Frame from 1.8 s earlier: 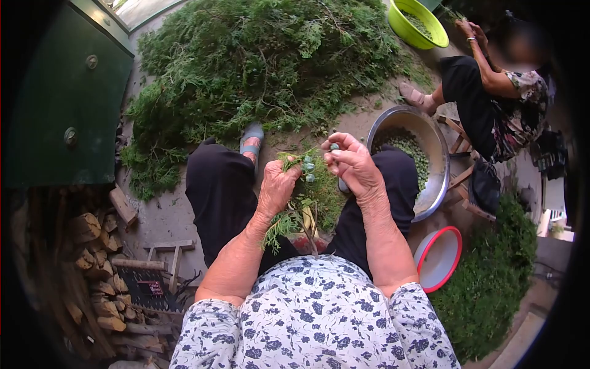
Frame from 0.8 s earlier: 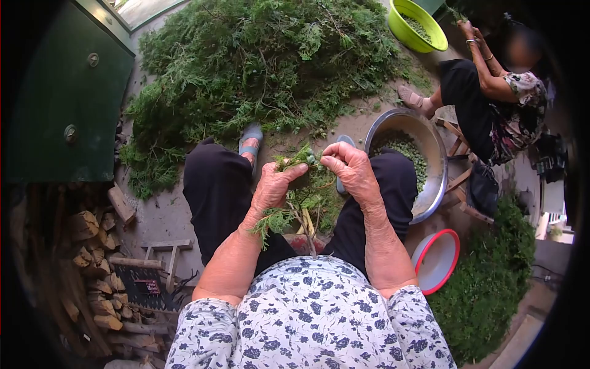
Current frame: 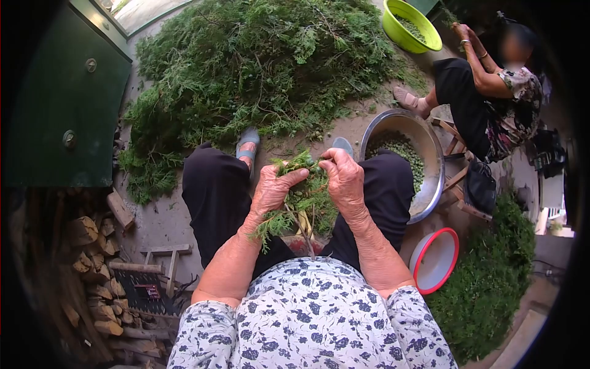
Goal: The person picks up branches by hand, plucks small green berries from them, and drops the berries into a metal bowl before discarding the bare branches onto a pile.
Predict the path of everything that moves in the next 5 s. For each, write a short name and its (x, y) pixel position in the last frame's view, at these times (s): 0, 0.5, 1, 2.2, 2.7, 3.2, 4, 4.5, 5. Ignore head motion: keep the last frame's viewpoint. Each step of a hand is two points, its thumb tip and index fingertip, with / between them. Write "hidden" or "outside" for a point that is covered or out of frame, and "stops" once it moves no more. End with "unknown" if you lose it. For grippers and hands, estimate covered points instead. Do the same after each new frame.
left hand: (305, 171)/(305, 167) (302, 175)/(303, 167) (306, 178)/(310, 171) (311, 182)/(315, 175) (308, 176)/(310, 174) (308, 175)/(309, 172) (311, 179)/(311, 177) (298, 166)/(300, 164) (304, 167)/(305, 164)
right hand: (323, 162)/(327, 158) (353, 144)/(348, 144) (324, 164)/(315, 164) (326, 157)/(316, 167) (348, 144)/(344, 146) (315, 172)/(318, 168) (315, 172)/(315, 166) (439, 151)/(444, 145) (353, 167)/(356, 156)

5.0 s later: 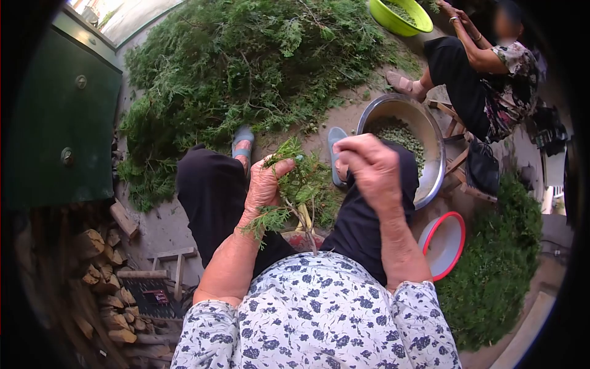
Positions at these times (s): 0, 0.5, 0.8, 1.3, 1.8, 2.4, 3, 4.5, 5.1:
cypress branch with berries: (288, 183) (291, 187) (285, 183) (289, 181) (292, 116) (283, 58) (285, 51) (290, 54) (294, 52)
left hand: (292, 162)/(293, 158) (296, 166)/(301, 160) (267, 161)/(271, 153) (283, 169)/(291, 159) (258, 121)/(259, 121) (288, 51)/(290, 56) (282, 46)/(284, 51) (296, 43)/(300, 40) (301, 45)/(302, 43)
right hand: (341, 157)/(342, 145) (307, 166)/(307, 160) (381, 134)/(381, 125) (307, 170)/(309, 172) (314, 103)/(309, 106) (290, 67)/(294, 62) (321, 46)/(317, 45) (300, 41)/(302, 42) (313, 40)/(312, 40)

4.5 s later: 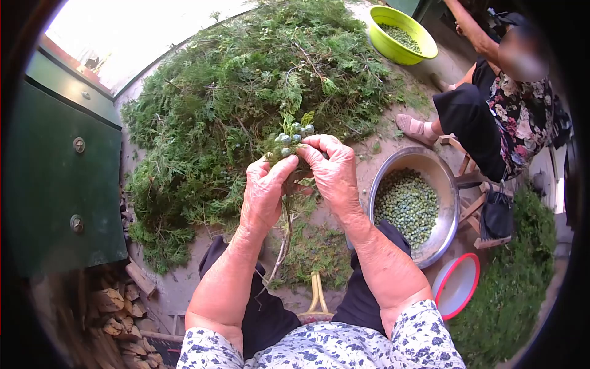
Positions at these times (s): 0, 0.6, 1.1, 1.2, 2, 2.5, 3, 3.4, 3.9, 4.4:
left hand: (294, 158)/(299, 149) (300, 160)/(301, 150) (301, 164)/(305, 153) (292, 159)/(299, 148) (288, 170)/(285, 160) (286, 155)/(281, 153) (286, 156)/(291, 150) (303, 163)/(307, 156) (297, 161)/(298, 153) (295, 155)/(297, 150)
right hand: (299, 149)/(302, 146) (315, 150)/(314, 146) (315, 140)/(311, 145) (331, 129)/(324, 131) (293, 163)/(294, 149) (297, 162)/(301, 151) (314, 147)/(309, 152) (309, 142)/(311, 145) (334, 129)/(326, 136) (310, 153)/(308, 132)

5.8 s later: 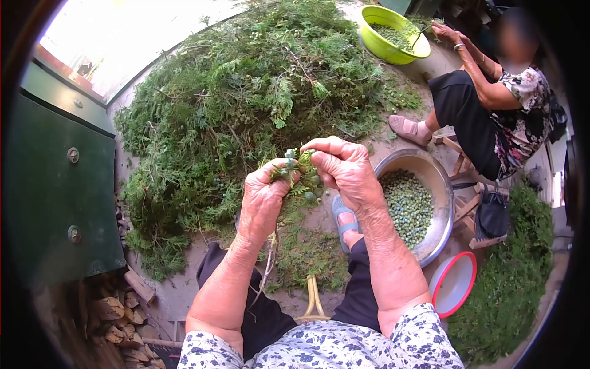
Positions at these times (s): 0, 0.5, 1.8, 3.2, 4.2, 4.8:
cypress branch with berries: (290, 183) (296, 180) (297, 186) (289, 177) (290, 175) (287, 171)
left hand: (298, 174)/(302, 166) (296, 166)/(299, 160) (319, 183)/(321, 175) (294, 163)/(293, 156) (307, 167)/(306, 167) (291, 155)/(292, 153)
right hand: (311, 161)/(303, 149) (440, 170)/(434, 168) (333, 154)/(334, 147) (424, 163)/(432, 152) (305, 162)/(307, 146) (313, 156)/(315, 138)

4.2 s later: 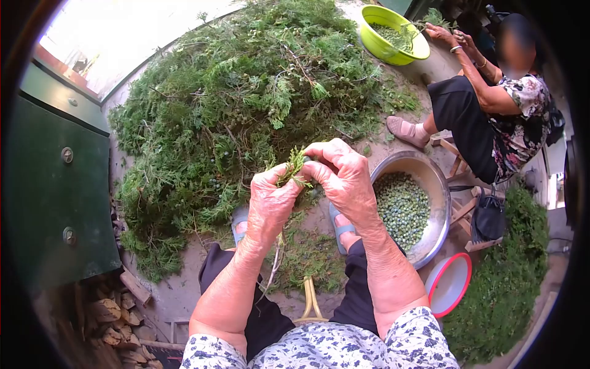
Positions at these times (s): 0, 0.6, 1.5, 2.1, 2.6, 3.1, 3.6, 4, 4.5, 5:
cypress branch with berries: (291, 183) (288, 178) (294, 185) (292, 194) (287, 187) (285, 182) (282, 185) (285, 184) (281, 184) (292, 199)
left hand: (309, 175)/(308, 173) (293, 161)/(294, 159) (301, 167)/(302, 169) (296, 168)/(297, 174) (290, 164)/(291, 169) (291, 161)/(293, 160) (289, 163)/(290, 161) (296, 163)/(297, 160) (285, 161)/(287, 161) (279, 159)/(295, 165)
right hand: (307, 169)/(309, 152) (316, 164)/(318, 145) (319, 157)/(313, 156) (430, 186)/(430, 175) (306, 164)/(304, 159) (322, 159)/(313, 153) (295, 170)/(303, 169) (349, 135)/(335, 146) (291, 182)/(293, 179) (418, 184)/(416, 176)

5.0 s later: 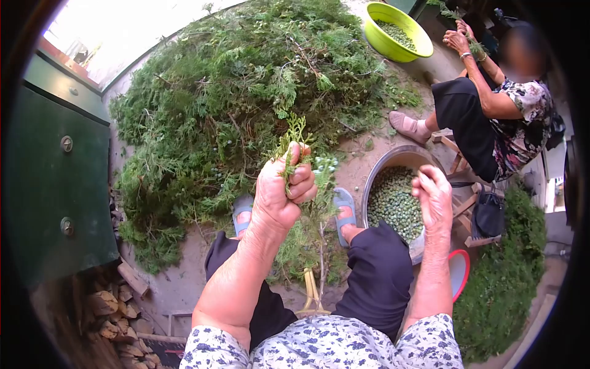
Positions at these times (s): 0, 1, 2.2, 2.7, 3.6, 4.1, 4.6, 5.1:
cypress branch with berries: (302, 184) (296, 197) (253, 225) (254, 207) (287, 174) (269, 155) (244, 149) (234, 187)
left hand: (291, 144)/(306, 151) (286, 149)/(298, 161) (194, 157)/(212, 160) (186, 178)/(212, 196) (276, 178)/(268, 160) (265, 148)/(272, 135) (237, 135)/(235, 127) (261, 154)/(256, 132)
right hand: (423, 176)/(421, 168) (354, 171)/(351, 167) (417, 206)/(408, 204) (280, 199)/(285, 201) (295, 188)/(298, 176) (284, 184)/(279, 171) (291, 170)/(293, 160) (322, 140)/(324, 128)

